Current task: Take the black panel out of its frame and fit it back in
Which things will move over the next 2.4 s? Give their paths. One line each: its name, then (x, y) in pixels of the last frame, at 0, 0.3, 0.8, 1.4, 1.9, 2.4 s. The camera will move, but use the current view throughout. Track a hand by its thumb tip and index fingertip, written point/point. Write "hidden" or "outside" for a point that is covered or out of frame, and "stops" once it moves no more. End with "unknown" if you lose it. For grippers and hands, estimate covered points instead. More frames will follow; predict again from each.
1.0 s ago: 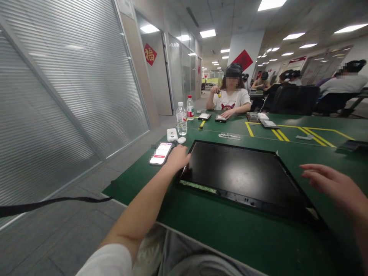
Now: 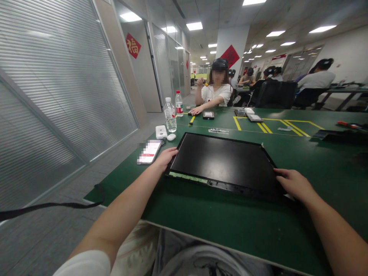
thin black display panel: (223, 161) (223, 161) (222, 161) (220, 159) (220, 155) (225, 151)
left hand: (181, 151)/(178, 147) (183, 150)/(182, 145) (185, 157)/(183, 147) (185, 154)/(183, 145) (186, 151)/(184, 140) (181, 147)/(180, 135)
right hand: (276, 176)/(271, 172) (276, 177)/(271, 171) (274, 176)/(271, 171) (272, 176)/(269, 171) (273, 174)/(271, 169) (280, 169)/(280, 162)

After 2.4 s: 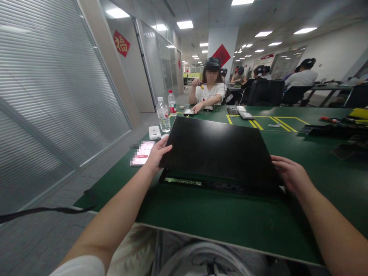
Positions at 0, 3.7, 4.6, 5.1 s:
thin black display panel: (219, 150) (300, 155) (274, 146) (242, 153)
left hand: (175, 147)/(174, 135) (170, 160)/(176, 156) (173, 151)/(174, 150) (172, 145)/(177, 144)
right hand: (271, 163)/(271, 157) (305, 171)/(316, 168) (309, 162)/(315, 158) (296, 164)/(305, 160)

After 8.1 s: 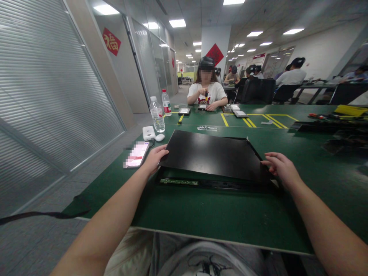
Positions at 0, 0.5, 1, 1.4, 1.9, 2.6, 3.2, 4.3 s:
left hand: (170, 153)/(174, 146) (172, 153)/(175, 148) (172, 152)/(174, 147) (174, 149)/(174, 147) (175, 155)/(173, 154) (178, 160)/(172, 160) (175, 160)/(173, 159) (175, 160)/(173, 159)
right hand: (264, 157)/(264, 156) (262, 159)/(262, 157) (261, 161)/(261, 159) (260, 161)/(261, 160) stops

